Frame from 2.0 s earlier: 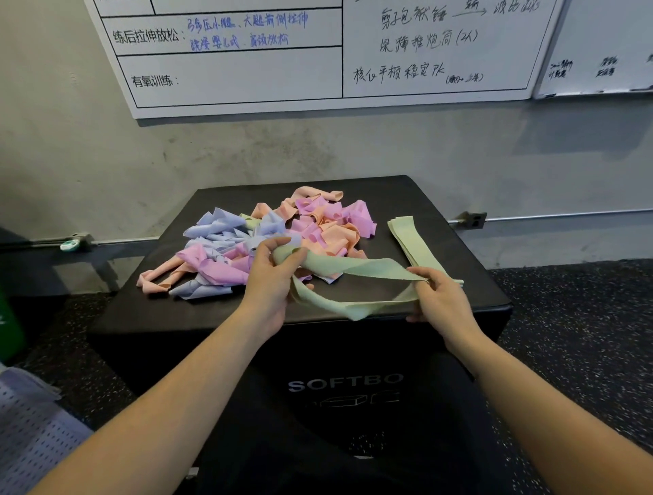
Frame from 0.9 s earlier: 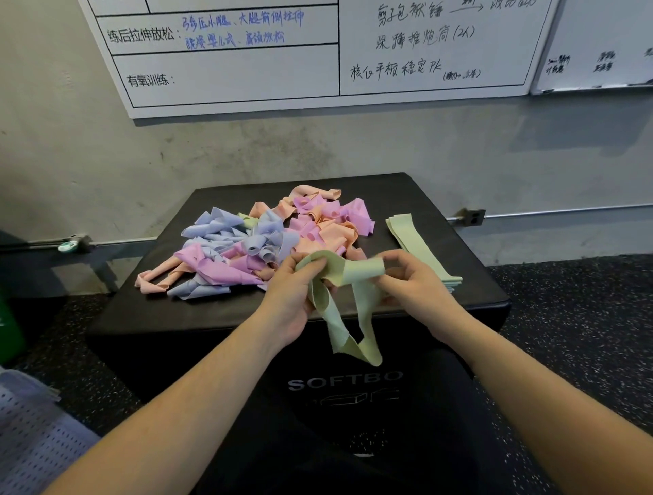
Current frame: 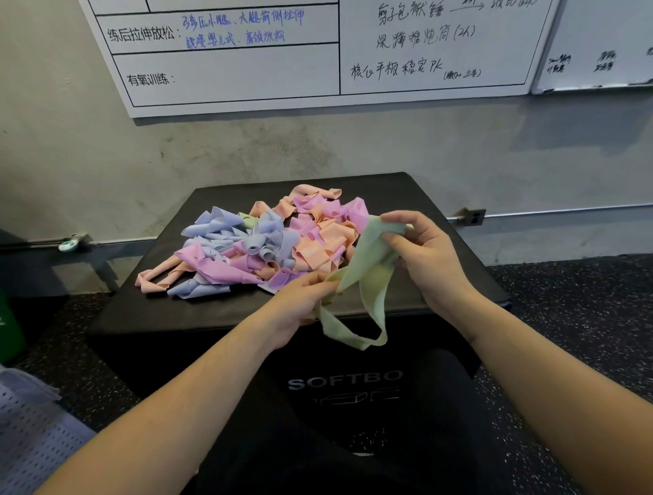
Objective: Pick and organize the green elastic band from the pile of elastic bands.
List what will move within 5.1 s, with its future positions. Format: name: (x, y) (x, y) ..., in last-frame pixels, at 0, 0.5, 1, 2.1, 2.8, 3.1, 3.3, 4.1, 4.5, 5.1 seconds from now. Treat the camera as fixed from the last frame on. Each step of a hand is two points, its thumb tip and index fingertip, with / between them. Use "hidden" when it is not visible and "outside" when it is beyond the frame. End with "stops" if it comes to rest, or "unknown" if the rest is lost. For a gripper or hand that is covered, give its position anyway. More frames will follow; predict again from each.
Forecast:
green elastic band: (365, 274) (371, 260) (365, 277) (346, 280) (353, 286) (361, 282) (349, 288) (359, 275) (352, 274) (349, 276)
left hand: (344, 284)/(346, 285) (343, 259)/(354, 255) (360, 247)/(365, 247) (325, 234)/(322, 228) (328, 244)/(325, 242) (327, 245)/(327, 241) (316, 243)/(317, 239) (325, 242)/(327, 240) (301, 237)/(297, 225) (300, 233)/(298, 222)
right hand: (387, 236)/(381, 219) (386, 226)/(383, 212) (373, 235)/(380, 213) (347, 316)/(357, 312) (366, 306)/(375, 288) (385, 295)/(385, 273) (378, 297)/(369, 313) (401, 306)/(408, 305) (397, 299)/(393, 291) (401, 289)/(405, 293)

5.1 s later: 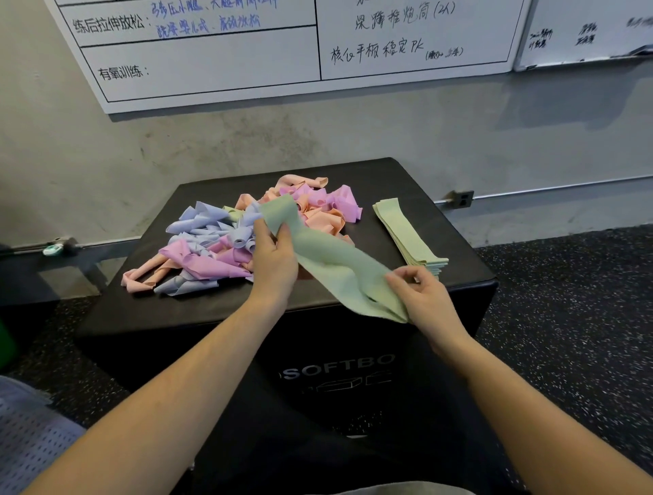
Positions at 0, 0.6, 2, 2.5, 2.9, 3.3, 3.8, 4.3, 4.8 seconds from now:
green elastic band: (335, 263) (341, 254) (407, 235) (400, 225) (400, 225) (400, 225) hidden hidden hidden
green elastic band: (234, 214) (234, 214) (234, 214) (234, 214) (234, 214) (234, 214) (234, 213) (238, 182) (277, 198)
left hand: (281, 222)/(279, 211) (291, 223)/(284, 215) (383, 203)/(381, 200) (368, 193)/(368, 187) (284, 210)/(285, 205) (245, 237)/(245, 230) (243, 239)/(245, 235) (245, 241)/(246, 236) (256, 172)/(276, 187)
right hand: (386, 273)/(390, 277) (398, 266)/(398, 271) (437, 257)/(427, 258) (424, 238)/(418, 237) (354, 228)/(347, 225) (270, 211)/(260, 211) (233, 219)/(237, 205) (261, 181)/(258, 184) (294, 182)/(285, 175)

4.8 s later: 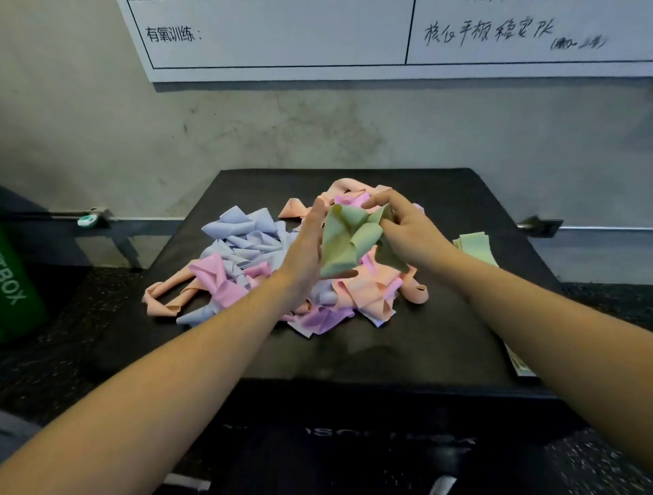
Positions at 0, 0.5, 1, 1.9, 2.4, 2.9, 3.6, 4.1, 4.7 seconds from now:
green elastic band: (349, 237) (391, 298) (405, 343) (471, 350) (483, 380) (489, 442) (467, 413) (518, 475) (500, 388)
left hand: (328, 202)/(348, 219) (352, 243)/(369, 244) (392, 271)/(406, 271) (428, 370)/(434, 336) (390, 355)/(391, 371) (473, 436)/(451, 330) (411, 336)/(407, 349) (467, 396)/(475, 355) (450, 360)/(491, 375)
right hand: (377, 219)/(365, 208) (453, 320)/(437, 307) (448, 366)/(470, 338) (555, 303)/(533, 314) (550, 317)/(526, 332) (518, 358)/(504, 361) (501, 449)/(499, 441) (533, 381)/(562, 433) (546, 362)/(538, 357)

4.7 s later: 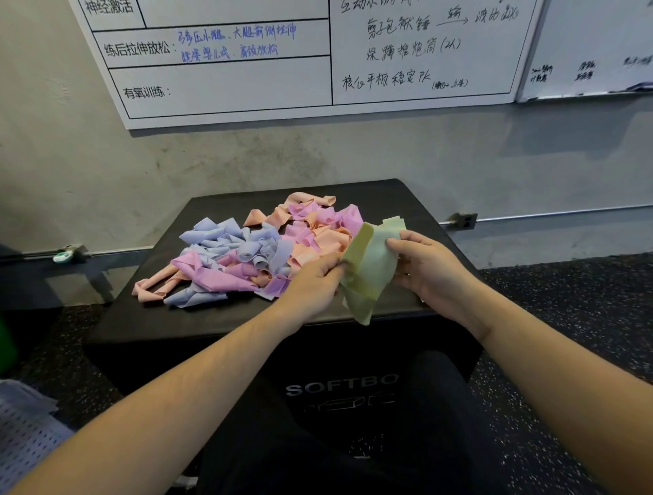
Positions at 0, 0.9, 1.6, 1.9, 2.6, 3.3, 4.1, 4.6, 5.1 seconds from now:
green elastic band: (369, 267) (349, 268) (368, 257) (394, 246) (418, 247) (410, 261) hidden hidden hidden
stack of green elastic bands: (395, 225) (395, 225) (395, 225) (395, 225) (395, 225) (433, 232) (406, 222) (349, 256) (336, 256)
left hand: (345, 262)/(363, 261) (338, 243)/(347, 238) (354, 214)/(360, 217) (371, 205)/(370, 201) (399, 208)/(395, 205) (398, 230)/(395, 226) (352, 238)/(347, 224) (300, 291)/(310, 266) (294, 294)/(295, 272)
right hand: (386, 244)/(381, 242) (359, 302)/(369, 285) (395, 291)/(390, 290) (422, 279)/(417, 268) (431, 265)/(433, 260) (425, 275)/(429, 277) (416, 280)/(422, 269) (396, 287)/(384, 274) (388, 286)/(375, 264)

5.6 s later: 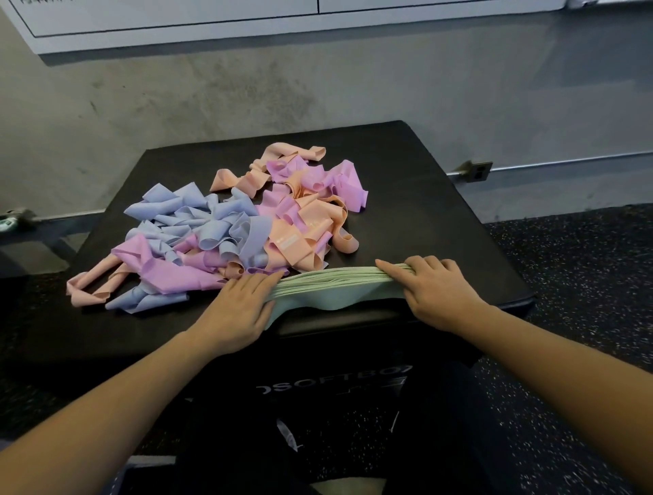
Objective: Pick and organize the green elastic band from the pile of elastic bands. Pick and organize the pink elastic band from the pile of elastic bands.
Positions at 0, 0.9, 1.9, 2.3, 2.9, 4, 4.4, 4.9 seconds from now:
stack of green elastic bands: (332, 287) (334, 287) (422, 183) (418, 185) (426, 164) (420, 176) stops
peach-pink elastic band: (341, 232) (341, 232) (341, 232) (341, 232) (341, 232) (341, 224) (364, 212) (399, 226)
left hand: (273, 301)/(281, 273) (274, 298)/(288, 272) (398, 140)/(417, 125) (392, 153)/(408, 143) (376, 175)/(387, 170) (303, 235)/(308, 224) (312, 233)/(315, 225) (336, 232)/(334, 225)
right hand: (401, 282)/(380, 253) (411, 282)/(388, 257) (449, 212)/(443, 185) (445, 202)/(438, 189) (435, 194)/(435, 183) (341, 229)/(341, 235) (378, 203)/(372, 208) (411, 193)/(396, 193)

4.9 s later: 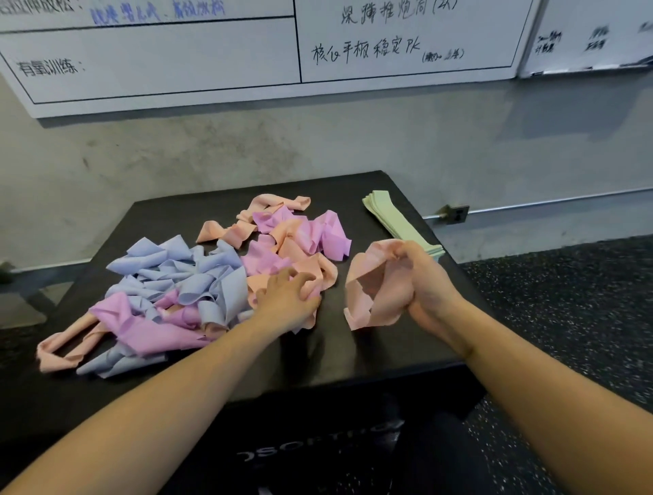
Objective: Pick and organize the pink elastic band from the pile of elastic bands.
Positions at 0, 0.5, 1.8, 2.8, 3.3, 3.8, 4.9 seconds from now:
peach-pink elastic band: (377, 284) (383, 336) (339, 440) (364, 426) (345, 327) (366, 319) (394, 298)
left hand: (319, 285)/(318, 277) (345, 282)/(360, 289) (317, 330)/(338, 342) (344, 328)/(365, 315) (313, 273)/(327, 262) (332, 261)/(332, 245) (369, 249)/(366, 239)
right hand: (388, 251)/(373, 252) (386, 266)/(365, 266) (338, 341)/(347, 318) (353, 312)/(352, 300) (374, 371)/(367, 359) (409, 376)/(414, 357) (415, 358)/(411, 355)

